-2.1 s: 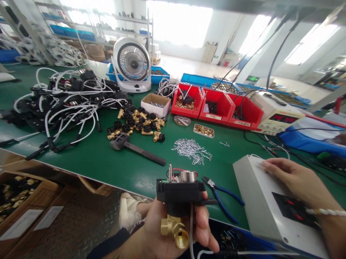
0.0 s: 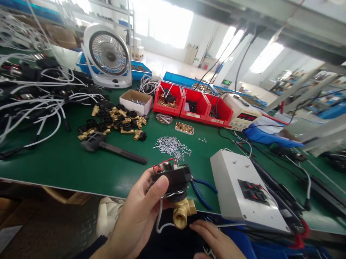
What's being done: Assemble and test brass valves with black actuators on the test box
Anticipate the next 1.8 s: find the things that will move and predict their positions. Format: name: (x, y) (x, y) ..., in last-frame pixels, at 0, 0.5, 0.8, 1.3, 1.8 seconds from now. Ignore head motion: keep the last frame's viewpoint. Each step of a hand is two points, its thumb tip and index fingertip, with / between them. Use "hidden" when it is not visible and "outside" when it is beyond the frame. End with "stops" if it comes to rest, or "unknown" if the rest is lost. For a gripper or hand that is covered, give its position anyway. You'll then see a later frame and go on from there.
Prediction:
black actuator with brass valve attached: (174, 187) (177, 187) (177, 188) outside outside
white test cable with black connector: hidden (233, 235) (233, 235) (275, 250) hidden

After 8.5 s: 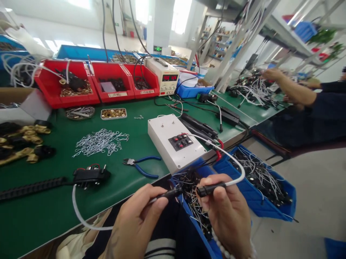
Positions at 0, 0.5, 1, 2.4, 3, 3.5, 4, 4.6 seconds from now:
black actuator with green circuit board: (91, 176) (91, 176) (91, 176) (91, 176) (125, 190) (119, 198) (112, 202) (104, 205)
white test cable with black connector: (242, 176) (233, 175) (231, 166) (182, 173) stops
left hand: (163, 197)/(170, 195) (160, 200)/(169, 205) (160, 200)/(161, 229) (115, 166)/(119, 160) (126, 201)/(113, 173) (124, 217)/(106, 180) (120, 224)/(100, 181) (121, 230)/(97, 184)
right hand: (215, 185)/(205, 183) (203, 190)/(193, 186) (196, 192)/(187, 189) (159, 119)/(161, 124) (157, 115)/(162, 125) (154, 122)/(162, 126) (154, 123)/(163, 126) (164, 113)/(168, 114)

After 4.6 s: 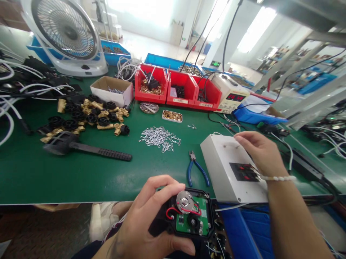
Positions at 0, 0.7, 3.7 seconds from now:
black actuator with green circuit board: (188, 213) (192, 207) (161, 170)
left hand: (197, 248)/(183, 188) (193, 225)/(186, 194) unknown
right hand: (235, 138)/(235, 139) (208, 208)/(202, 207) (195, 242)/(184, 184)

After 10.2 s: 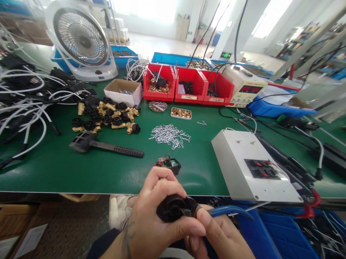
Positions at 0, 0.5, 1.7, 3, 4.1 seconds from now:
brass valve with round black cap: (173, 209) (170, 208) (183, 215) (185, 216) (184, 199)
blue-handled cutting pliers: (209, 214) (206, 209) (200, 169) stops
left hand: (210, 230)/(187, 197) (198, 210)/(183, 202) (206, 239)/(203, 185) outside/(200, 184) (192, 214)/(189, 175)
right hand: (195, 203)/(194, 250) (195, 197)/(184, 234) (192, 203)/(195, 222) (208, 211)/(197, 210) (207, 211)/(196, 203)

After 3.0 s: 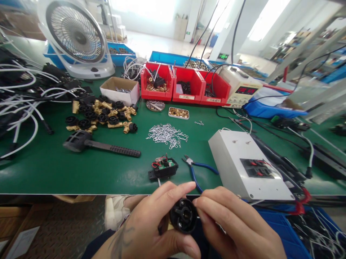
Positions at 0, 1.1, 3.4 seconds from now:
brass valve with round black cap: (182, 216) (182, 199) (197, 200)
left hand: outside/(198, 183) (189, 214)/(186, 175) (171, 170)/(165, 155)
right hand: (205, 210)/(195, 210) (204, 210)/(193, 203) (212, 195)/(191, 197)

